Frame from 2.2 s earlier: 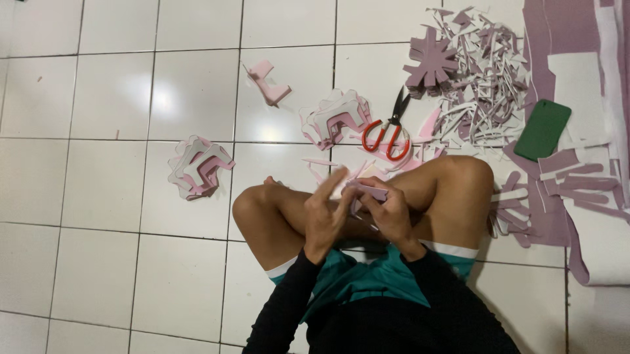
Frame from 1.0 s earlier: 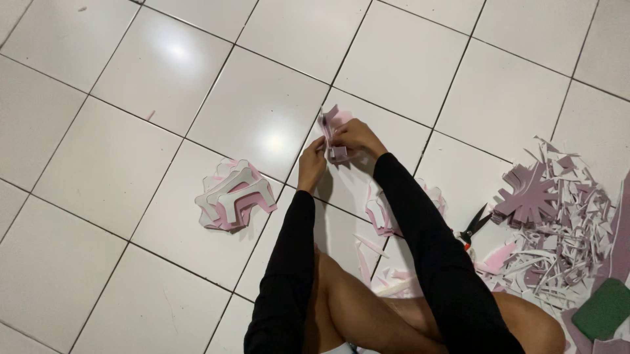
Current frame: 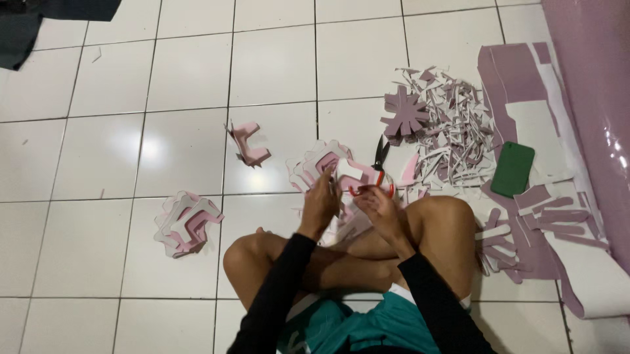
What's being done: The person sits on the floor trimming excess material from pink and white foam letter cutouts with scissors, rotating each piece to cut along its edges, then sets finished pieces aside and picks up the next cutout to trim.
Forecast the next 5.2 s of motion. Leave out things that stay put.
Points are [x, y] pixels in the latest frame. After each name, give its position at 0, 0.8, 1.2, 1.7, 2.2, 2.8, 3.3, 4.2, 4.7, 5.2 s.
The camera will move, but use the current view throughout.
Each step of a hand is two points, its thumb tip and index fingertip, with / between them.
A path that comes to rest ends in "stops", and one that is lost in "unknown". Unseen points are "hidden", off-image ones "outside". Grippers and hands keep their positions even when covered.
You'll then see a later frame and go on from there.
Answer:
pink and mauve foam cutout: [354, 175] [367, 267] [359, 254] [359, 249] [351, 270] [338, 227] [271, 130] [261, 140] [256, 146] [256, 146]
pink and mauve foam cutout: hidden hidden hidden hidden hidden hidden hidden hidden [335, 156] [353, 245]
left hand: [340, 186]/[331, 166] [344, 256]/[350, 247] [328, 251]/[338, 244] [357, 270]/[337, 243] [350, 241]/[353, 247] [322, 219]/[323, 212] [219, 146]/[225, 147] [252, 130]/[242, 124] [338, 163]/[333, 146] [352, 247]/[344, 226]
right hand: [358, 199]/[358, 187] [361, 254]/[361, 248] [370, 232]/[352, 237] [367, 250]/[366, 229] [363, 259]/[353, 252] [334, 252]/[335, 237] [275, 141]/[279, 140] [314, 143]/[315, 144] [377, 192]/[374, 190] [359, 240]/[352, 224]

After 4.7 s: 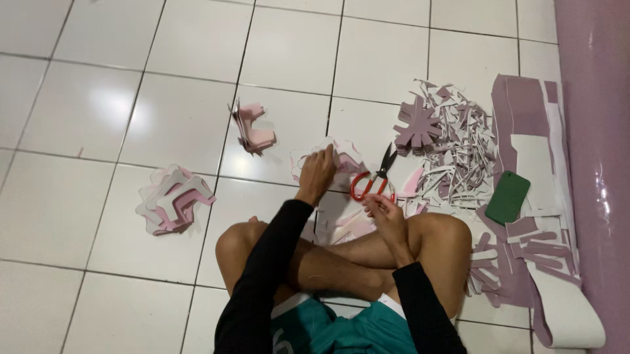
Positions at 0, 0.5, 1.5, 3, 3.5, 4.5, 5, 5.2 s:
pink and mauve foam cutout: [333, 155] [341, 254] [349, 232] [352, 246] [352, 219] [253, 119] [256, 125] [256, 125]
left hand: [334, 163]/[332, 144] [340, 257]/[334, 232] [333, 258]/[317, 236] [332, 223]/[340, 216] [336, 242]/[340, 241] [242, 127]/[245, 122] [310, 134]/[307, 123] [336, 155]/[339, 141]
right hand: [369, 200]/[366, 197] [349, 250]/[343, 232] [370, 238]/[372, 220] [342, 261]/[343, 254] [349, 221]/[346, 220] [247, 113]/[256, 124] [359, 153]/[353, 158] [378, 196]/[370, 196]

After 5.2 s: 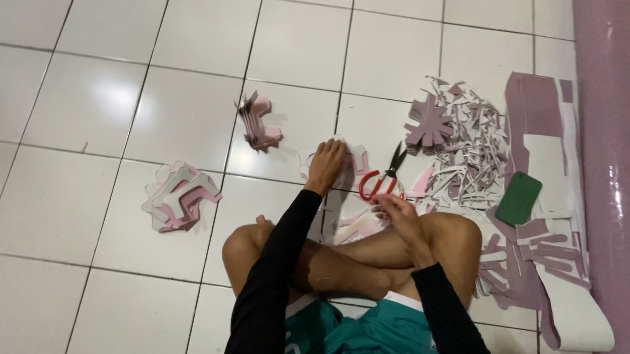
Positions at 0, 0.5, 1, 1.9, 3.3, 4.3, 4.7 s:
pink and mauve foam cutout: [340, 157] [372, 230] [383, 267] [368, 250] [318, 155] [265, 130] [265, 130]
left hand: [341, 155]/[344, 142] [355, 237]/[351, 203] [359, 249]/[365, 241] [380, 260]/[364, 233] [230, 126]/[234, 123] [231, 121]/[226, 117] [339, 148]/[334, 137]
right hand: [383, 199]/[375, 198] [366, 217]/[367, 198] [378, 237]/[373, 242] [374, 242]/[372, 229] [320, 155]/[322, 154] [278, 112]/[283, 124] [387, 181]/[381, 182]

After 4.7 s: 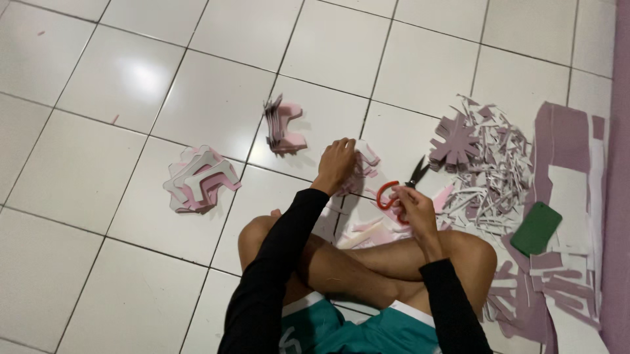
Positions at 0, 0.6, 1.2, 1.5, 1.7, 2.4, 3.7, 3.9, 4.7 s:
pink and mauve foam cutout: [352, 162] [379, 236] [391, 271] [386, 250] [378, 224] [367, 258] [297, 112] [282, 116] [287, 127]
left hand: [355, 151]/[351, 140] [369, 235]/[366, 210] [368, 247]/[377, 244] [350, 235]/[361, 226] [348, 238]/[351, 222] [379, 236]/[374, 239] [262, 114]/[273, 127] [267, 115]/[278, 129] [381, 184]/[376, 177]
right hand: [400, 191]/[393, 191] [377, 217]/[378, 202] [385, 238]/[379, 242] [406, 233]/[378, 227] [405, 236]/[392, 222] [384, 252]/[373, 242] [293, 113]/[296, 114] [280, 116]/[283, 120] [420, 212]/[416, 207]

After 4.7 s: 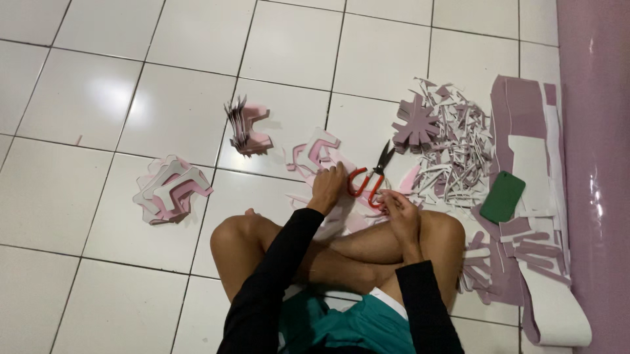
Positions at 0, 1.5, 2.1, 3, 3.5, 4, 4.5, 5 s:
pink and mauve foam cutout: [338, 177] [345, 235] [339, 212] [333, 241] [317, 209] [270, 102] [246, 120] [249, 125]
left hand: [347, 173]/[341, 167] [313, 225]/[321, 223] [307, 235]/[303, 220] [333, 216]/[321, 207] [302, 197]/[306, 188] [213, 117]/[215, 120] [227, 117]/[235, 126] [314, 140]/[308, 132]
right hand: [386, 196]/[382, 191] [362, 216]/[339, 217] [360, 214]/[356, 201] [346, 234]/[340, 224] [309, 230]/[310, 220] [270, 108]/[274, 105] [244, 115]/[248, 122] [351, 156]/[347, 157]

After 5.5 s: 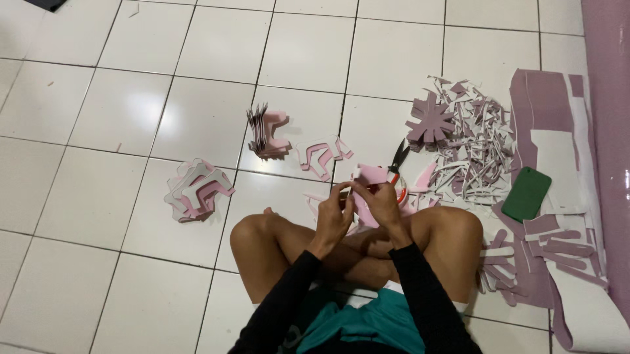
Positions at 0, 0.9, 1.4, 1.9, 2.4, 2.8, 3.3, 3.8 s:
pink and mauve foam cutout: [365, 192] [361, 226] [340, 219] [339, 232] [354, 218] [306, 160] [263, 119] [271, 123]
left hand: [352, 194]/[348, 180] [324, 212]/[334, 208] [349, 223]/[328, 207] [338, 209]/[340, 217] [338, 205]/[339, 196] [275, 141]/[274, 130] [250, 121]/[263, 134] [259, 111]/[255, 104]
right hand: [357, 182]/[357, 180] [366, 199]/[351, 207] [352, 219]/[352, 211] [355, 222]/[347, 212] [347, 217]/[346, 208] [313, 170]/[317, 169] [269, 125]/[274, 127] [315, 120]/[317, 130]

